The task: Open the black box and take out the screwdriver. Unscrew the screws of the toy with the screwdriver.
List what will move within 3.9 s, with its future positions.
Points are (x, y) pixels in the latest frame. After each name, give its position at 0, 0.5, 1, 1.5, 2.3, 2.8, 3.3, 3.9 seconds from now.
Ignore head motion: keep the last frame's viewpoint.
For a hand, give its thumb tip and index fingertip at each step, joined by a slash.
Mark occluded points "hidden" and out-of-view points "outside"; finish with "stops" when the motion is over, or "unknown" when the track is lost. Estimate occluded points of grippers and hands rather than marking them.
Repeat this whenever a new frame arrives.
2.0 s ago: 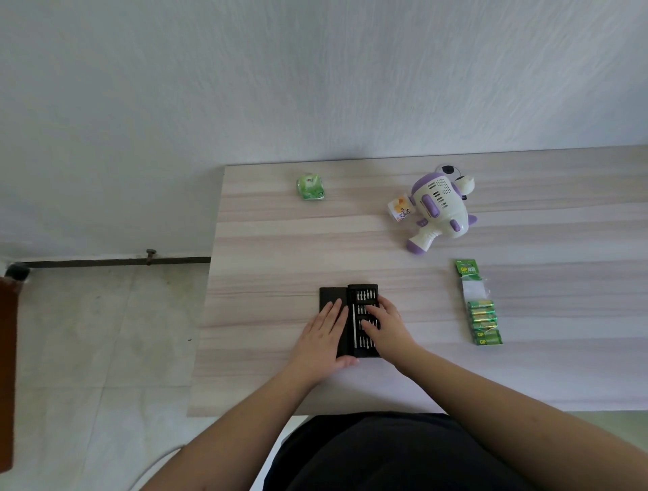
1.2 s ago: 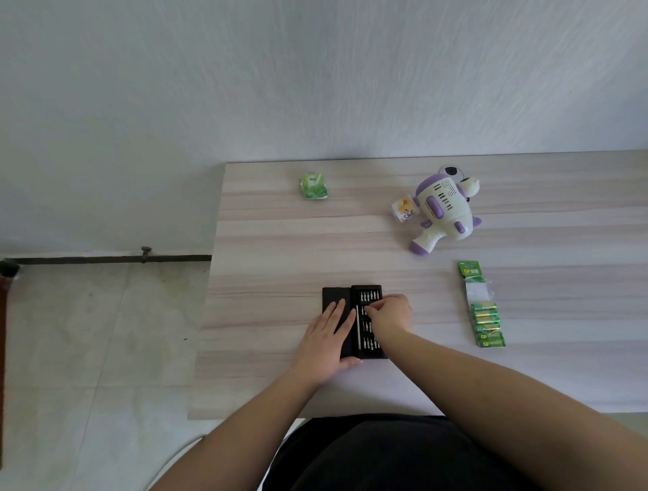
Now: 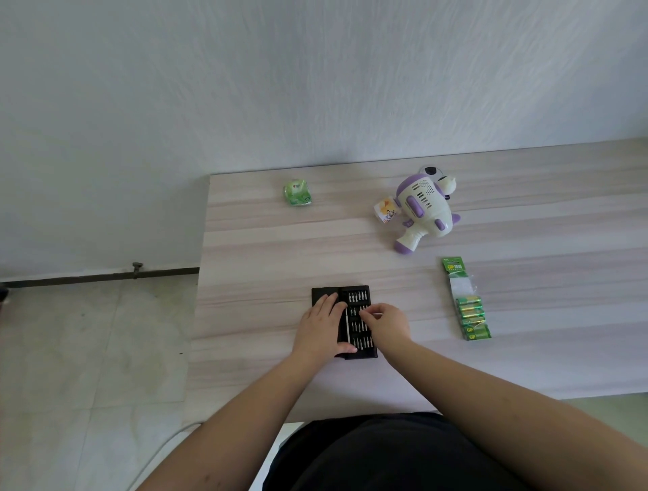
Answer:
silver screwdriver: (347, 327) (347, 327) (350, 327) (347, 323) (377, 279) (466, 291) (624, 250) outside
small screwdriver bit: hidden hidden (364, 312) (367, 309) (387, 258) (487, 259) outside outside
left hand: (354, 344)/(342, 298) (355, 354)/(342, 299) (354, 345)/(345, 306) (351, 331)/(347, 308) (374, 286)/(381, 265) (456, 297)/(481, 274) (607, 259)/outside outside
right hand: (362, 310)/(363, 313) (362, 312)/(362, 315) (363, 311)/(364, 315) (368, 308)/(369, 311) (395, 251)/(391, 251) (492, 250)/(488, 257) outside outside

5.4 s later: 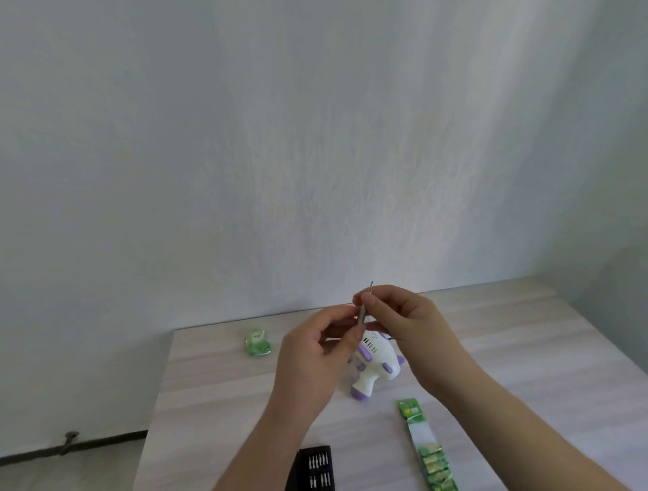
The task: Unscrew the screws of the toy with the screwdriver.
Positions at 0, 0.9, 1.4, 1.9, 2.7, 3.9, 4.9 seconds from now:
white and purple toy bubble gun: (376, 356) (377, 355) (372, 360) (360, 374) (358, 386) stops
silver screwdriver: (360, 320) (435, 361) (441, 365) (413, 376) (403, 386) (382, 379) (370, 370)
small screwdriver bit: (371, 286) (423, 336) (428, 341) (398, 359) (385, 370) (365, 379) hidden
white battery cover: hidden hidden hidden (378, 378) (372, 390) hidden (377, 387)
left hand: (358, 327)/(360, 311) (387, 329)/(367, 312) (389, 338)/(369, 323) (362, 361)/(351, 343) (370, 395)/(349, 357) (368, 392)/(353, 365) (367, 390)/(352, 363)
right hand: (365, 297)/(354, 300) (425, 341)/(416, 344) (430, 350)/(421, 347) (407, 370)/(404, 365) (400, 379)/(396, 378) (378, 379)/(378, 382) (356, 354)/(383, 372)

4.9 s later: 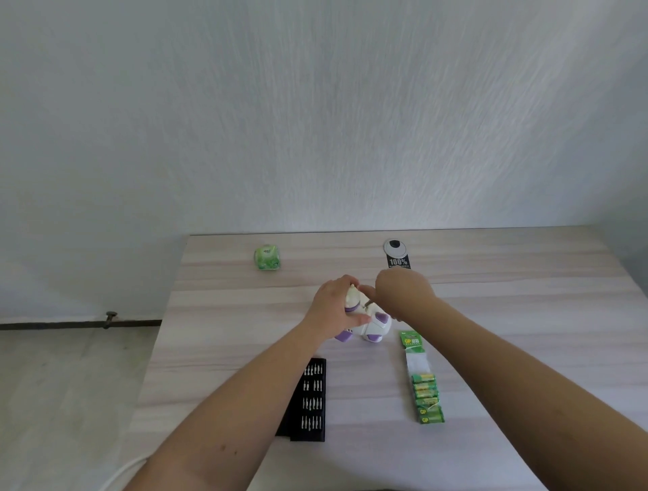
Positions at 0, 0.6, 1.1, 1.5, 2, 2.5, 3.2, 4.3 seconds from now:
right hand: (362, 281)/(388, 302) (372, 296)/(377, 299) (375, 295)/(381, 303) (373, 294)/(380, 303) (369, 291)/(370, 281) (367, 289)/(381, 292) (370, 289)/(370, 286) (367, 290)/(371, 289)

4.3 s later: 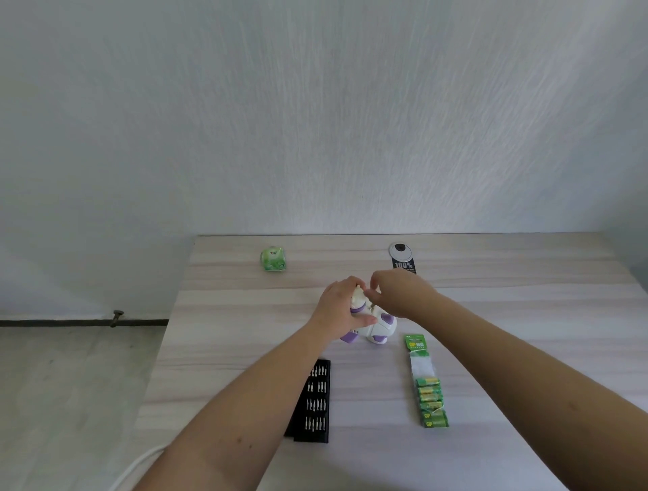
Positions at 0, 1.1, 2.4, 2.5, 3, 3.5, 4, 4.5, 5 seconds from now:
silver screwdriver: (376, 301) (379, 298) (367, 403) (364, 404) (351, 403) stops
small screwdriver bit: hidden (373, 305) (369, 380) (368, 380) (350, 378) stops
right hand: (373, 292)/(376, 291) (382, 293)/(380, 291) (359, 402)/(366, 406) (354, 406)/(365, 407) (343, 403)/(359, 402) (385, 343)/(384, 359) (378, 306)/(374, 307) (378, 310)/(376, 308) (386, 313)/(377, 307)

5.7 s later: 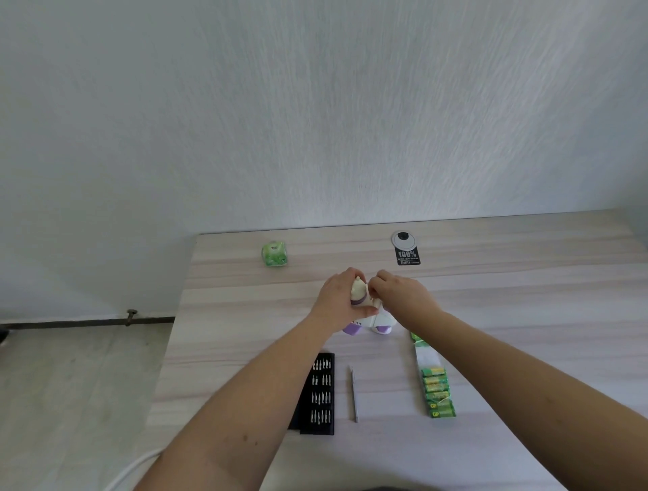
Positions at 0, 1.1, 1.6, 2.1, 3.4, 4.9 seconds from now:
tiny screw: (371, 291) (372, 393) (362, 391) (353, 388) hidden (360, 380)
left hand: (377, 312)/(364, 284) (371, 307)/(359, 271) (323, 413)/(307, 347) (324, 418)/(310, 355) (323, 414)/(310, 352) (364, 325)/(357, 282)
right hand: (386, 295)/(374, 288) (373, 393)/(374, 397) (361, 389)/(361, 394) (352, 385)/(353, 390) (388, 365)/(383, 367) (371, 295)/(375, 288)

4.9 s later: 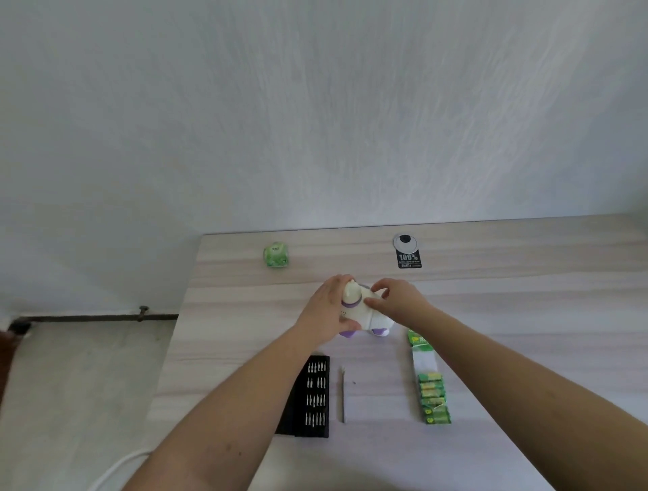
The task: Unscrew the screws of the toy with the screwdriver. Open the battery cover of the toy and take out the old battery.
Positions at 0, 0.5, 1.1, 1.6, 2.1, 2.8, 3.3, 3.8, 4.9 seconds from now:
white battery cover: (380, 308) hidden hidden hidden hidden (400, 305) (446, 346) (458, 360) (474, 354)
right hand: (366, 298)/(371, 291) (370, 298)/(365, 292) (368, 299)/(368, 298) (365, 307)/(368, 299) (368, 305)/(377, 293) (404, 292)/(396, 287) (458, 332)/(439, 337) (461, 351)/(459, 351) (427, 309)/(414, 296)

